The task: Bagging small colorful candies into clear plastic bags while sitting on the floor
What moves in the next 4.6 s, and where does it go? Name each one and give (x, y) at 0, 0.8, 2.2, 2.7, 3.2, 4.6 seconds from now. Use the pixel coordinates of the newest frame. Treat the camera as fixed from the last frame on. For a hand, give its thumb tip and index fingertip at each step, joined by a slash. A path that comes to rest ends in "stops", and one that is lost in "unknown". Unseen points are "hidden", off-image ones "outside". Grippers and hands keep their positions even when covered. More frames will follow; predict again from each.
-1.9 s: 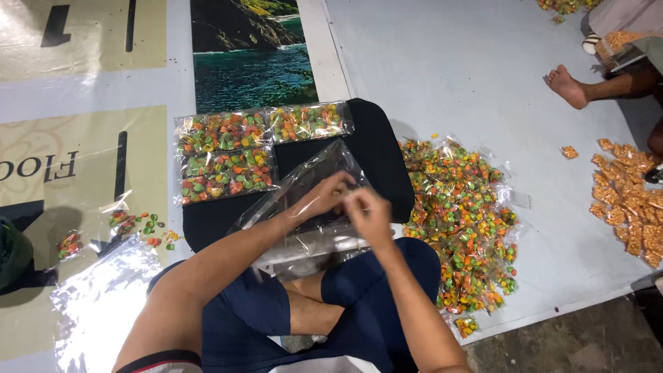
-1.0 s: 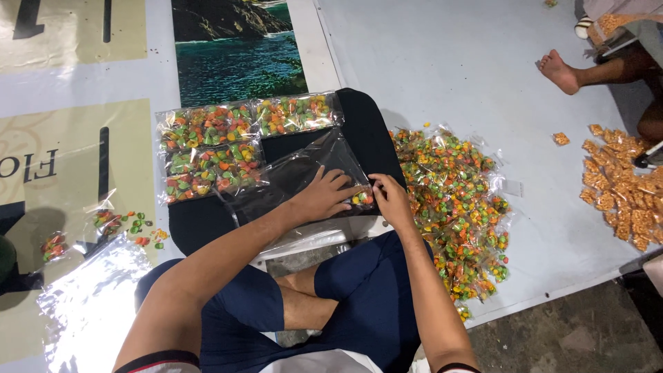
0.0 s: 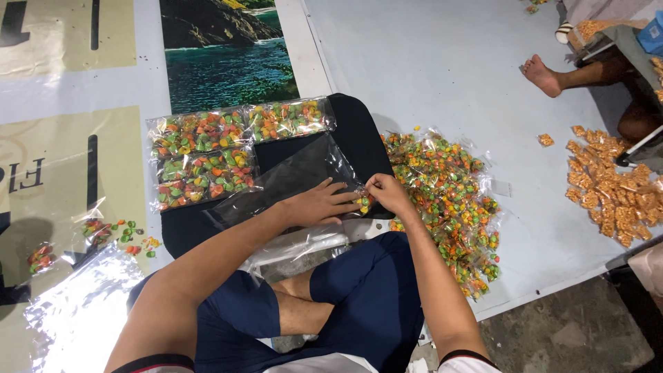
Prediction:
large clear plastic bag: (290, 189) (292, 189) (298, 186) (310, 178) (308, 183) (298, 186)
left hand: (343, 226)/(361, 206) (330, 223)/(339, 203) (253, 211)/(258, 216) (258, 211)/(263, 214) (256, 211)/(262, 214) (253, 206)/(256, 192)
right hand: (367, 186)/(366, 189) (364, 191)/(363, 191) (421, 226)/(421, 225) (406, 210)/(406, 204) (422, 216)/(432, 204) (454, 204)/(457, 201)

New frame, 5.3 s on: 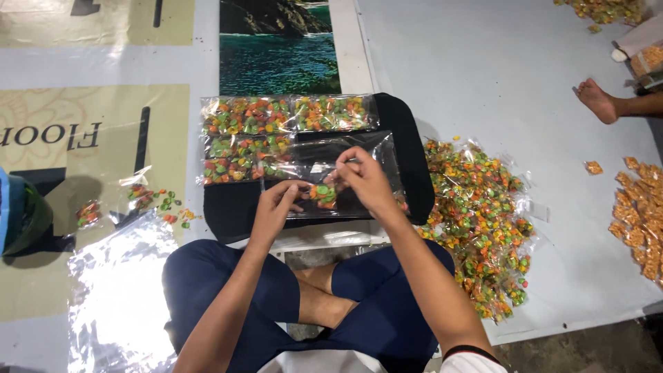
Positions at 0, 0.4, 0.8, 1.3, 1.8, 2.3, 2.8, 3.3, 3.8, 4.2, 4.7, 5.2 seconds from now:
large clear plastic bag: (334, 176) (334, 176) (334, 176) (334, 176) (334, 176) (339, 177) (347, 176) (340, 181) (343, 180) (332, 182) (338, 187) (331, 184)
small candy packet: (323, 195) (305, 200) (308, 196) (306, 197) (307, 196) (267, 188) (295, 182) (362, 186) (364, 183) (375, 179) (377, 178) (385, 177)
left hand: (296, 186)/(309, 184) (297, 186)/(300, 194) (299, 185)/(303, 193) (309, 212)/(308, 184) (307, 203)/(302, 189) (266, 189)/(265, 185) (299, 184)/(302, 180) (355, 190)/(358, 171) (360, 182)/(362, 171) (370, 183)/(367, 170) (373, 184)/(370, 172) (376, 195)/(376, 178)
right hand: (336, 164)/(335, 160) (321, 177)/(322, 160) (308, 209)/(309, 181) (309, 209)/(312, 189) (309, 206)/(312, 193) (304, 193)/(317, 191) (294, 195)/(307, 203) (311, 199)/(322, 206) (310, 207)/(324, 216) (303, 214)/(316, 223) (311, 230)/(328, 237) (410, 194)/(412, 187)

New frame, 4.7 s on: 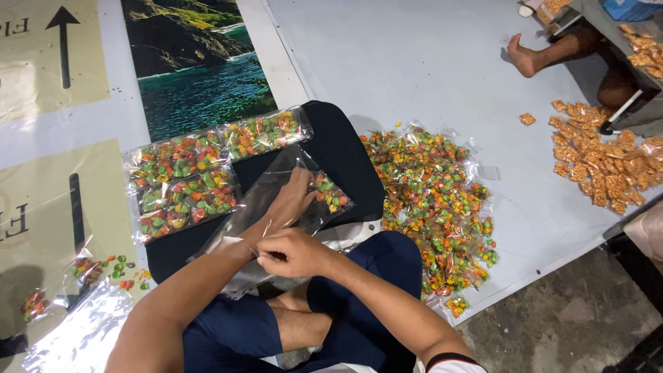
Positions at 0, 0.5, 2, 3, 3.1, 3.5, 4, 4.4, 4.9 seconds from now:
large clear plastic bag: (280, 207) (275, 205) (272, 213) (256, 208) stops
small candy packet: hidden hidden hidden (225, 249) (219, 251) (211, 247) (200, 254) (199, 255) (203, 248)
left hand: (320, 192)/(313, 182) (325, 203)/(321, 186) (201, 254)/(206, 247) (209, 247)/(187, 219) (211, 245)/(200, 234) (210, 239)/(212, 241) (192, 244)/(197, 248) (191, 238)/(194, 245) (202, 254)/(170, 238)
right hand: (257, 261)/(276, 262) (354, 194)/(354, 187) (402, 149)/(398, 147) (222, 222)/(221, 227) (215, 230)/(213, 233) (217, 221)/(210, 225) (213, 234)/(202, 239) (210, 265)/(203, 244) (217, 249)/(213, 226)

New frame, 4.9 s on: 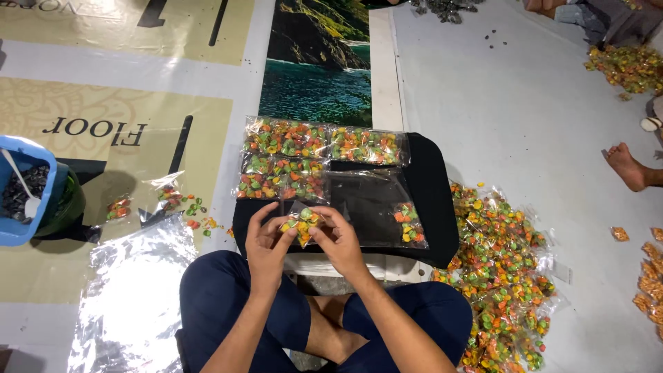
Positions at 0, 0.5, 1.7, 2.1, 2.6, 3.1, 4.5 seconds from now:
small candy packet: (300, 225) (293, 211) (396, 201) (399, 199) stops
left hand: (294, 230)/(274, 204) (288, 205)/(288, 197) (390, 219)/(398, 193) (391, 224)/(404, 203) (388, 234)/(403, 220) (333, 228)/(348, 224) (383, 264)/(389, 240)
right hand: (307, 231)/(310, 210) (386, 221)/(379, 216) (417, 229)/(416, 217) (414, 228)/(417, 216) (414, 233)/(419, 225) (488, 292)/(485, 281) (391, 240)/(391, 233)

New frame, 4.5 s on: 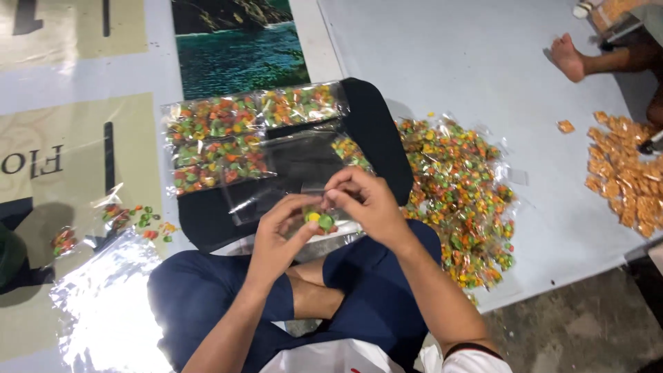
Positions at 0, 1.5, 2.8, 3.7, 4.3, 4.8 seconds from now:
small candy packet: (320, 220) (237, 252) (307, 166) (336, 136) stops
left hand: (320, 222)/(321, 197) (227, 257)/(231, 242) (300, 164)/(299, 157) (320, 164)/(328, 137) (328, 160)/(337, 132) (333, 177)/(333, 142)
right hand: (325, 196)/(324, 189) (250, 251)/(245, 242) (362, 174)/(363, 166) (363, 177)/(362, 166) stops

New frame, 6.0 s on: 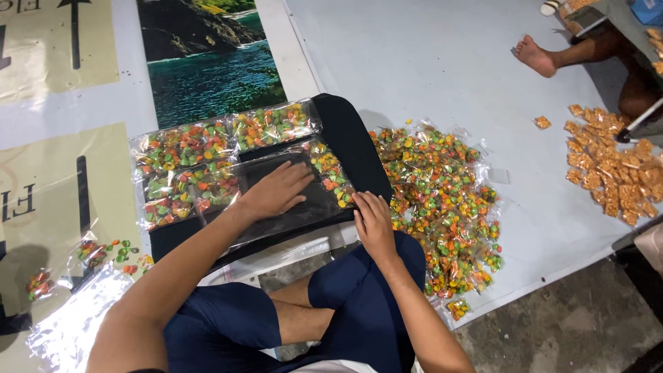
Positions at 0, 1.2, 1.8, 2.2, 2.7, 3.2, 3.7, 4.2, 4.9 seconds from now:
small candy packet: hidden hidden (469, 245) (357, 240) (291, 245) (287, 246) (281, 257) (272, 271) (222, 270)
left hand: (307, 200)/(314, 177) (223, 254)/(232, 242) (217, 271)/(229, 279) (364, 263)/(354, 234) (282, 227)/(293, 224) (281, 237)/(283, 226) (274, 243)/(278, 238) (273, 284)/(261, 267) (216, 275)/(214, 271)
right hand: (355, 211)/(352, 195) (424, 234)/(444, 229) (479, 223)/(478, 233) (373, 228)/(372, 233) (305, 237)/(306, 215) (293, 232)/(292, 229) (285, 237)/(280, 241) (278, 251)/(270, 260) (232, 268)/(227, 262)

